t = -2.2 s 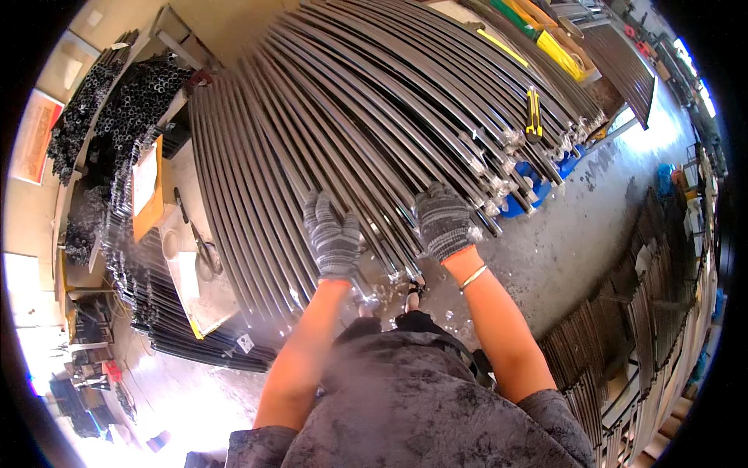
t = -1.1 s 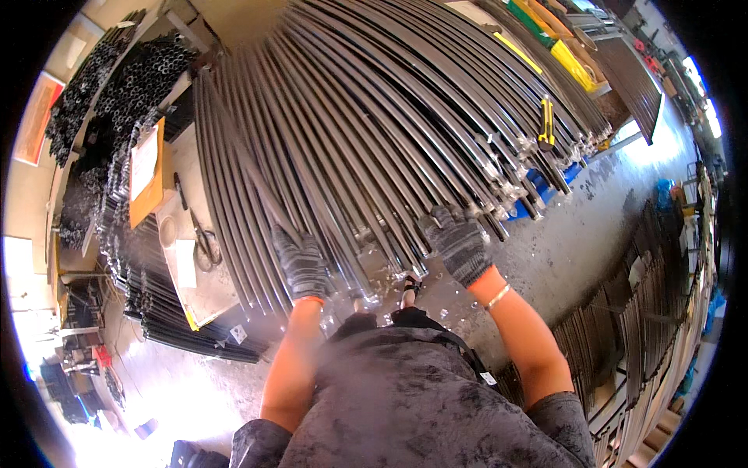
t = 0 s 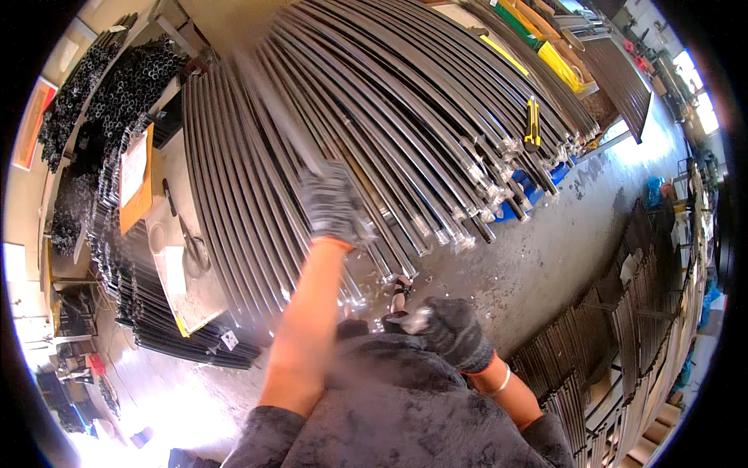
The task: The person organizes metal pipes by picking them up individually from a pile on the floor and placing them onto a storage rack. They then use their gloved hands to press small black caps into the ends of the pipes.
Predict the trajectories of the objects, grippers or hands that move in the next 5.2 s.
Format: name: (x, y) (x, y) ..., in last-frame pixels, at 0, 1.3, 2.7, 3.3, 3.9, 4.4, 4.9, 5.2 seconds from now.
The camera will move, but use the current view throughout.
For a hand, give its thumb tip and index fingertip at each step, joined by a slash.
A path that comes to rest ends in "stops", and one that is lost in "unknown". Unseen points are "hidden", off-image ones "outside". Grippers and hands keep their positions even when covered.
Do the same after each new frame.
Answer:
dark metal pipe: hidden (325, 143) (236, 190) hidden hidden hidden hidden hidden
dark metal pipe: hidden hidden (370, 145) (316, 136) (309, 162) hidden hidden hidden
dark metal pipe: hidden hidden hidden hidden (351, 146) (336, 151) (330, 142) (216, 118)
left hand: (339, 160)/(333, 165) (367, 177)/(371, 189) (285, 244)/(257, 226) (355, 178)/(352, 181) (352, 221)/(321, 197) (370, 186)/(374, 199) (368, 174)/(364, 182) (267, 142)/(267, 155)
right hand: (423, 321)/(421, 301) (398, 275)/(397, 276) (445, 263)/(456, 237) (399, 317)/(396, 299) (422, 232)/(419, 225) (400, 277)/(391, 282) (393, 291)/(395, 287) (478, 332)/(480, 322)

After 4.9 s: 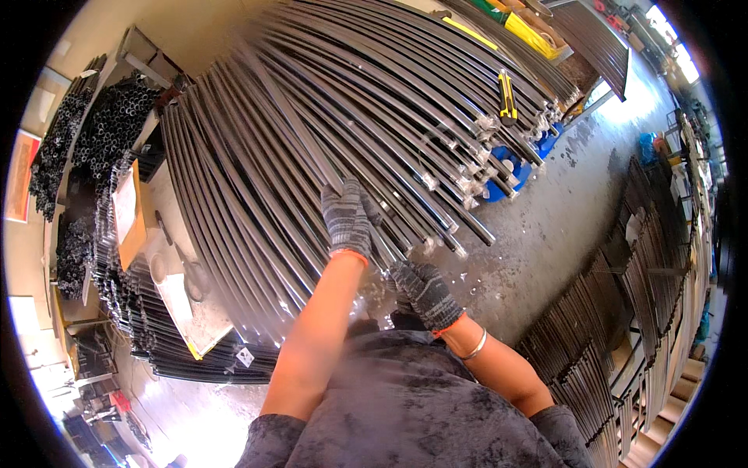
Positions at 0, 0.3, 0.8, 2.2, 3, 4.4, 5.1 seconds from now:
dark metal pipe: (310, 150) (195, 145) (290, 180) hidden hidden hidden hidden
dark metal pipe: hidden hidden (346, 150) (279, 179) hidden hidden hidden
dark metal pipe: hidden hidden hidden (345, 160) (221, 117) hidden hidden
dark metal pipe: hidden hidden hidden hidden hidden (308, 114) (210, 156)
left hand: (351, 176)/(349, 184) (247, 160)/(250, 172) (342, 228)/(308, 209) (331, 223)/(299, 207) (284, 147)/(284, 155) (368, 171)/(372, 182) (273, 198)/(260, 196)
right hand: (393, 289)/(394, 284) (486, 319)/(487, 308) (436, 236)/(435, 222) (438, 266)/(439, 255) (417, 313)/(416, 306) (403, 272)/(401, 260) (472, 290)/(479, 269)

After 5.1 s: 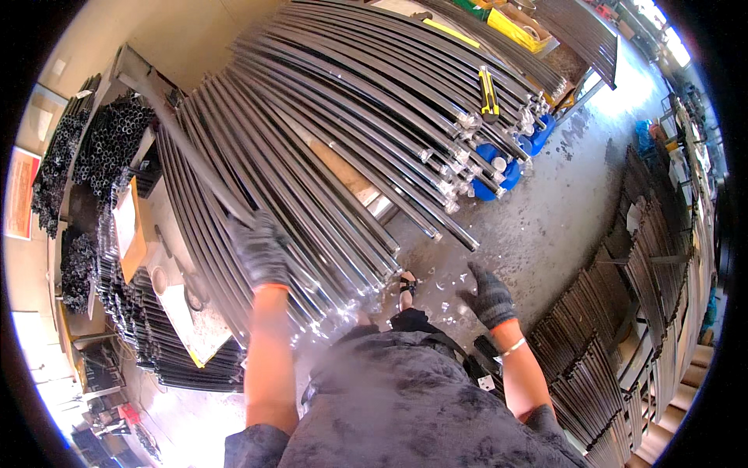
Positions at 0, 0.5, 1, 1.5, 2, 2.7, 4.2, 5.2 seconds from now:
dark metal pipe: (201, 170) (265, 193) hidden hidden hidden hidden hidden hidden
dark metal pipe: (339, 152) (332, 151) (291, 134) (180, 141) (251, 192) hidden hidden hidden
long dark metal pipe: (362, 151) (362, 151) (362, 151) (362, 151) (360, 163) hidden hidden (343, 170)
dark metal pipe: hidden hidden hidden hidden hidden (328, 144) (256, 189) hidden
dark metal pipe: hidden hidden hidden hidden hidden hidden (323, 152) (217, 175)
left hand: (261, 207)/(250, 206) (325, 220)/(294, 203) (347, 171)/(349, 182) (239, 176)/(234, 181) (297, 234)/(265, 218) (378, 173)/(382, 179) (344, 214)/(315, 201) (273, 234)/(239, 219)
right hand: (465, 290)/(471, 269) (433, 245)/(432, 236) (390, 288)/(390, 271) (470, 288)/(473, 275) (456, 246)/(461, 229) (425, 266)/(418, 250) (416, 241)/(414, 228) (482, 247)/(479, 234)

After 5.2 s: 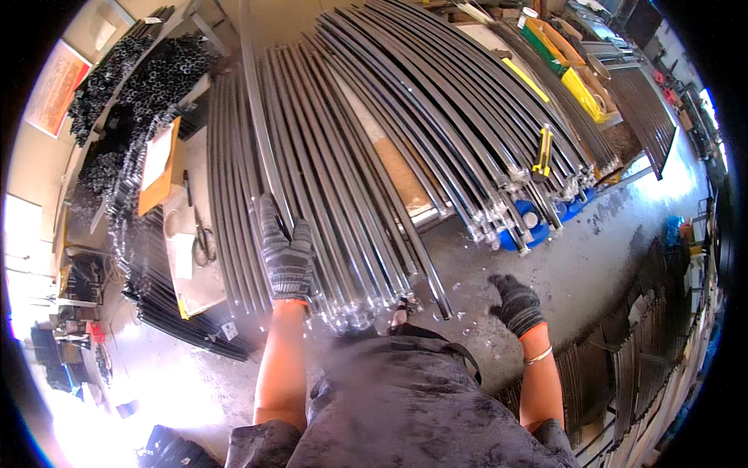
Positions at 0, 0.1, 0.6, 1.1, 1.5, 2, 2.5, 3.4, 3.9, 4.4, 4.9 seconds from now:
dark metal pipe: (264, 146) (258, 155) (242, 194) hidden hidden hidden hidden hidden hidden hidden hidden
dark metal pipe: (392, 126) (392, 126) (386, 129) (360, 130) (369, 156) (343, 137) (276, 145) hidden hidden hidden hidden
dark metal pipe: hidden hidden hidden hidden hidden (404, 132) (386, 142) (375, 145) (245, 94) (279, 179) hidden
dark metal pipe: hidden hidden hidden hidden hidden hidden hidden hidden hidden (384, 138) (371, 148)
left hand: (301, 221)/(272, 196) (290, 234)/(261, 207) (291, 260)/(261, 237) (326, 219)/(312, 199) (404, 192)/(402, 197) (369, 181)/(365, 185) (327, 231)/(291, 207) (407, 177)/(406, 192) (300, 152)/(294, 158) (317, 245)/(289, 222) (403, 186)/(405, 189)
right hand: (491, 296)/(492, 283) (481, 264)/(482, 254) (449, 233)/(457, 222) (422, 222)/(421, 216) (419, 276)/(419, 270) (484, 290)/(481, 281) (449, 253)/(448, 244) (418, 277)/(416, 272) (487, 310)/(487, 298) (439, 241)/(436, 230) (429, 278)/(431, 268)

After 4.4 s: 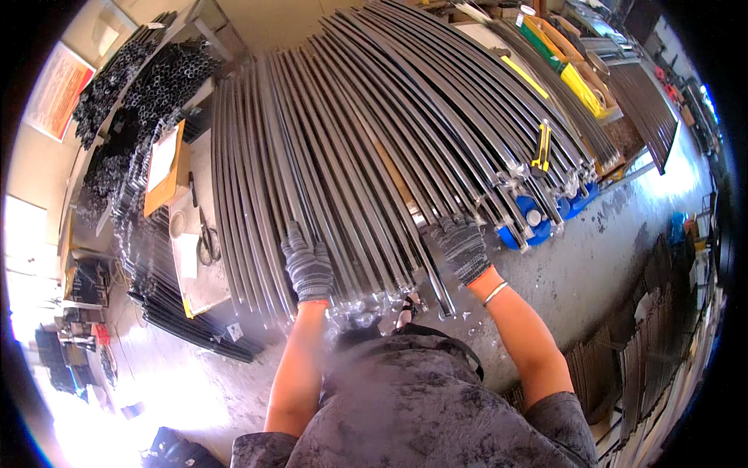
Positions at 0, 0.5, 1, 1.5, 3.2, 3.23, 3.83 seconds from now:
dark metal pipe: (380, 138) (366, 147) (267, 104) (271, 171) hidden hidden hidden
dark metal pipe: hidden hidden hidden (380, 141) (302, 165) (302, 165) hidden
left hand: (317, 245)/(289, 224) (399, 184)/(402, 187) (319, 148)/(315, 154) (314, 240)/(285, 216) (337, 232)/(312, 206) (340, 233)/(315, 206) (426, 174)/(428, 186)
right hand: (438, 238)/(435, 228) (427, 274)/(429, 264) (468, 312)/(472, 304) (445, 235)/(440, 222) (474, 258)/(469, 242) (470, 253)/(464, 238) (451, 267)/(455, 252)

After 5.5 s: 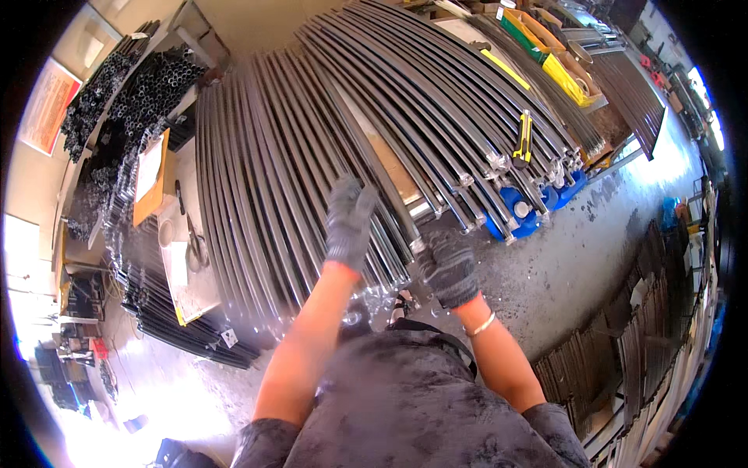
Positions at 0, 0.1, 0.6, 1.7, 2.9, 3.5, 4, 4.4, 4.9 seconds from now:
dark metal pipe: (362, 146) (357, 150) (377, 113) (241, 184) hidden hidden hidden hidden hidden
dark metal pipe: hidden hidden hidden (368, 139) (280, 163) hidden hidden hidden hidden
dark metal pipe: hidden hidden hidden hidden (386, 138) (372, 137) (289, 89) (325, 152) hidden
dark metal pipe: hidden hidden hidden hidden hidden hidden (414, 130) (414, 128) (384, 131)
left hand: (353, 210)/(338, 192) (374, 184)/(372, 177) (418, 158)/(413, 165) (293, 235)/(268, 217) (325, 230)/(295, 208) (402, 167)/(407, 175) (336, 146)/(330, 149) (357, 207)/(334, 182) (410, 169)/(410, 179)
right hand: (426, 246)/(430, 237) (414, 257)/(419, 249) (421, 287)/(420, 277) (432, 232)/(434, 230) (463, 249)/(464, 236) (433, 264)/(435, 259) (507, 286)/(506, 267) (485, 231)/(489, 222) (446, 264)/(448, 252)

